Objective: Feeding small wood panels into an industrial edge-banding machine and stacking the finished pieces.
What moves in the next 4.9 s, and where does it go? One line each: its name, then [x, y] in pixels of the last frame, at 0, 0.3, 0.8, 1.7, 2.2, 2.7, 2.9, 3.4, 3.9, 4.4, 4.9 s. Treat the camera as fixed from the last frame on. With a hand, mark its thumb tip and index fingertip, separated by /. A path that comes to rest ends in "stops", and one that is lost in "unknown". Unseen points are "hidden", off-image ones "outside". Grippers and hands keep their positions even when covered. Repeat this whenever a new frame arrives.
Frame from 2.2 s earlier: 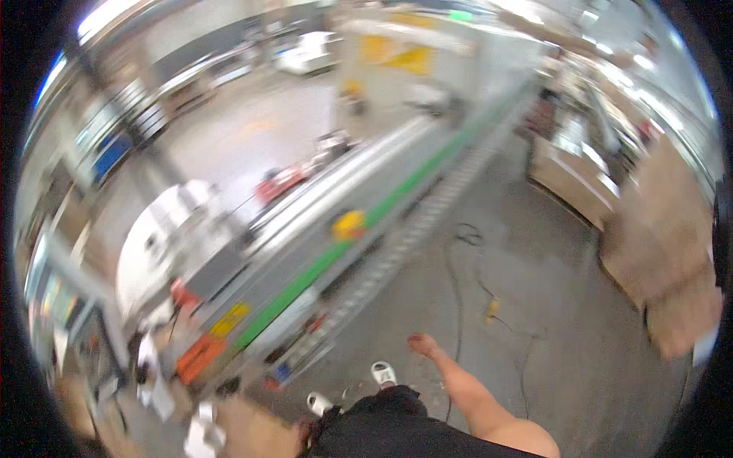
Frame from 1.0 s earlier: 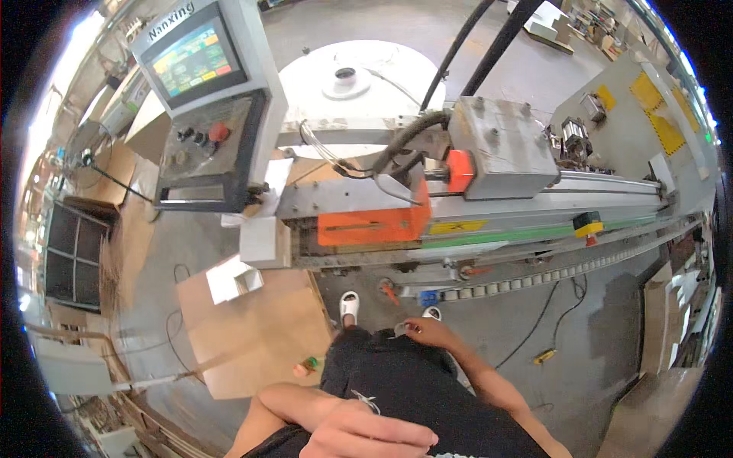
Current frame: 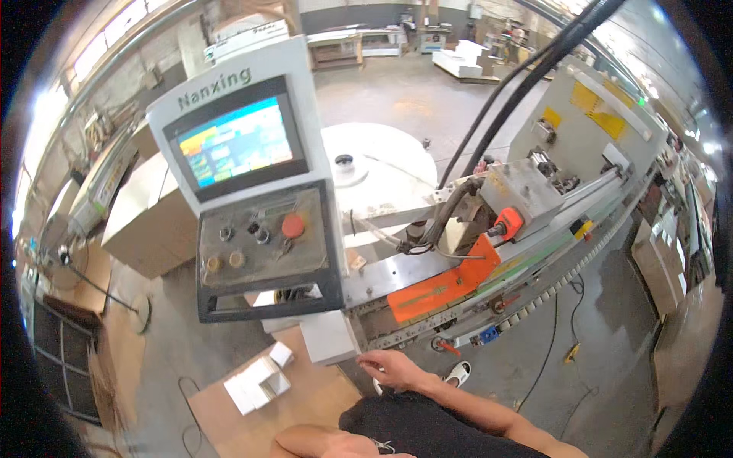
small white square panel: [325, 338] [325, 338] [325, 338] [326, 336] [385, 324] [385, 316] [388, 316] [443, 303] hidden hidden hidden
left hand: outside outside outside [311, 360]/[310, 354] [384, 353]/[381, 342] [388, 354]/[385, 342] [387, 350]/[384, 338] [426, 343]/[435, 326] [448, 353]/[460, 343] [305, 362]/[305, 351] [311, 359]/[309, 347]
right hand: [366, 368]/[362, 360] [387, 365]/[382, 359] [387, 373]/[383, 367] [361, 359]/[354, 340] [417, 334]/[411, 327] [405, 339]/[401, 330] [410, 334]/[407, 327] [457, 317]/[456, 312] [485, 304]/[484, 298] [375, 345]/[368, 341] [364, 353]/[358, 342]

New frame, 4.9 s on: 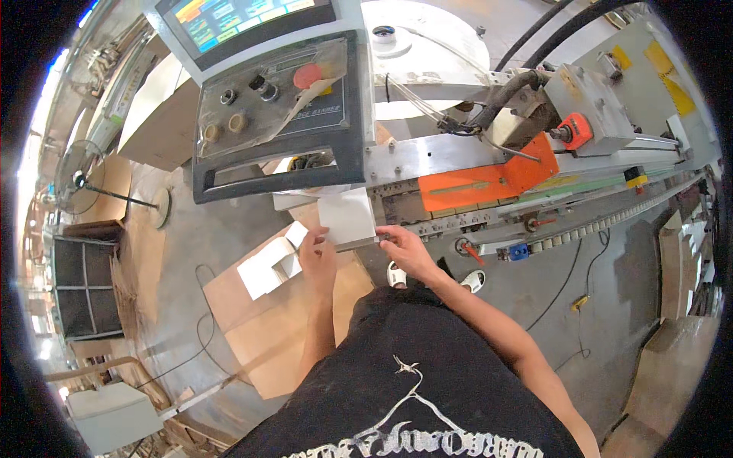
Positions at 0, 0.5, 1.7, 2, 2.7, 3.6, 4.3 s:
small white square panel: [347, 216] [412, 210] [470, 206] [490, 204] hidden hidden hidden
small white square panel: hidden [348, 219] [348, 219] [348, 219] [348, 219] [411, 206] [429, 210]
left hand: [325, 244]/[325, 230] [402, 234]/[398, 221] [443, 238]/[451, 214] [467, 235]/[476, 215] [376, 244]/[375, 238] [410, 231]/[403, 217] [410, 233]/[411, 222]
right hand: [385, 244]/[381, 231] [444, 237]/[440, 225] [474, 227]/[477, 222] [494, 224]/[498, 222] [477, 238]/[474, 232] [447, 232]/[445, 224] [438, 233]/[438, 222]

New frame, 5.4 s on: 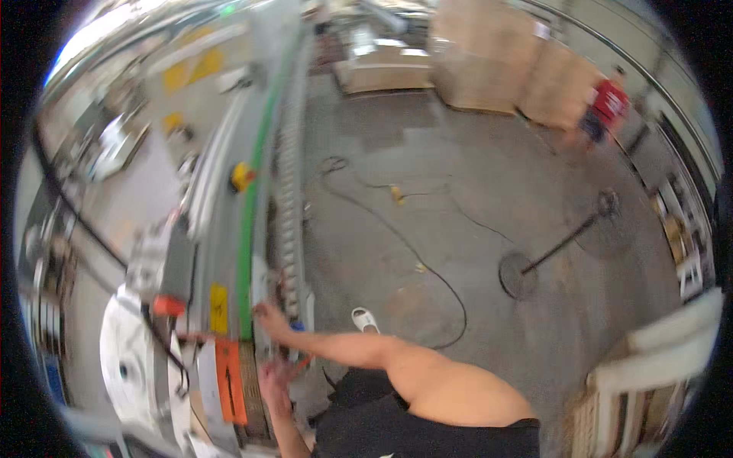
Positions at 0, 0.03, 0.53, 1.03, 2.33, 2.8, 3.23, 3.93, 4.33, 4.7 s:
small white square panel: hidden hidden hidden hidden [263, 411] [263, 415] [250, 418] [251, 388] [248, 357] [265, 294]
left hand: [282, 367]/[277, 356] [281, 377]/[278, 368] outside/[275, 452] outside [277, 428]/[269, 424] [288, 429]/[278, 428] [276, 426]/[268, 424] [263, 412]/[255, 404] [265, 386]/[252, 375] [269, 365]/[269, 358]
right hand: [265, 311]/[263, 306] [260, 315]/[258, 311] [280, 418]/[277, 420] [277, 450]/[265, 446] [286, 401]/[279, 399] [299, 401]/[292, 400] [282, 409]/[271, 407] [276, 384]/[269, 379] [270, 351]/[266, 346] [258, 313]/[256, 313]

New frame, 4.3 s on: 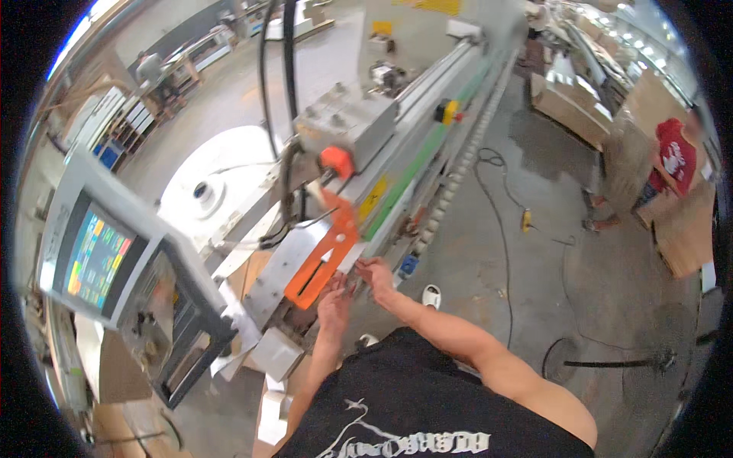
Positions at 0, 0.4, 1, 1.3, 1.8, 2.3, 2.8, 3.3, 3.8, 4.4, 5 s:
small white square panel: [350, 258] [396, 220] hidden hidden hidden hidden hidden hidden hidden hidden hidden
small white square panel: [275, 354] hidden hidden hidden hidden [273, 355] [277, 348] [295, 341] [346, 325] [352, 319] [332, 316]
left hand: [340, 291]/[334, 275] [362, 277]/[365, 272] [279, 364]/[260, 355] [286, 363]/[272, 345] [279, 356]/[265, 343] [292, 372]/[260, 339] [287, 367]/[257, 336] [314, 363]/[283, 333] [353, 352]/[335, 316] [353, 343]/[334, 319] [325, 335]/[324, 329]
right hand: [365, 267]/[364, 261] [377, 230]/[376, 229] [340, 314]/[334, 316] [337, 322]/[332, 323] [345, 327]/[339, 329] [347, 325]/[343, 329] [344, 321]/[339, 324] [335, 330]/[332, 332] [344, 327]/[340, 323] [362, 325]/[356, 318] [354, 313]/[352, 307]

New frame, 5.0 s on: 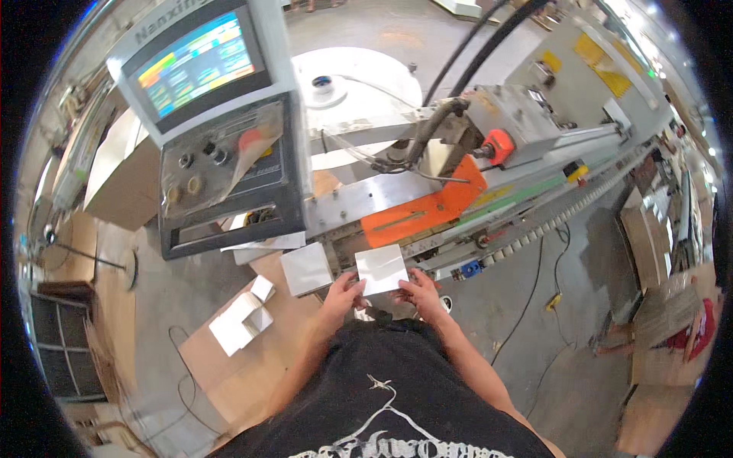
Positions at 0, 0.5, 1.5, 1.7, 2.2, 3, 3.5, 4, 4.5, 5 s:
small white square panel: [381, 269] [381, 253] [365, 247] [374, 248] [424, 235] hidden hidden hidden hidden hidden
small white square panel: [306, 269] [306, 269] [306, 269] [306, 269] [306, 269] [306, 269] [306, 269] [307, 270] [356, 250] [355, 248]
left hand: [364, 282]/[363, 276] [357, 277]/[352, 267] [354, 269]/[352, 258] [356, 272]/[357, 258] [396, 263]/[401, 248] [524, 448]/[528, 433] [354, 295]/[369, 289] [295, 286]/[291, 278] [340, 266]/[338, 260] [338, 269]/[338, 263]
right hand: [403, 280]/[401, 273] [408, 275]/[406, 267] [381, 271]/[379, 260] [387, 268]/[387, 259] [432, 252]/[433, 246] [458, 245]/[460, 238] [402, 279]/[397, 276] [350, 285]/[345, 279] [387, 271]/[383, 262] [363, 277]/[360, 265]

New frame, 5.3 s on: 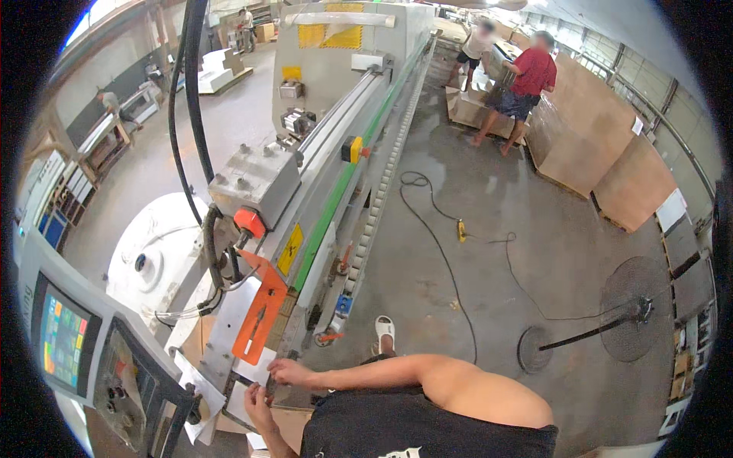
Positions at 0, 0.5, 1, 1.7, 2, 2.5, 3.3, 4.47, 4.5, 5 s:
small white square panel: [255, 365] [264, 359] [279, 332] [316, 272] [326, 245] hidden hidden hidden hidden hidden
small white square panel: [239, 402] [239, 402] [239, 402] [239, 402] [239, 402] [247, 405] [253, 371] [276, 332] [276, 329] [310, 283]
left hand: [260, 391]/[257, 386] [264, 390]/[257, 381] [279, 369]/[268, 354] [300, 357]/[297, 343] [279, 396]/[276, 389] [253, 427]/[243, 422] [264, 395]/[255, 386] [276, 368]/[266, 350] [278, 364]/[269, 347] [300, 345]/[296, 332]
right hand: [274, 378]/[265, 372] [283, 369]/[276, 365] [297, 338]/[292, 333] [313, 286]/[312, 282] [319, 267]/[318, 263] [289, 381]/[285, 382] [286, 375]/[276, 369] [294, 328]/[292, 327] [296, 325]/[294, 324] [314, 276]/[314, 277]

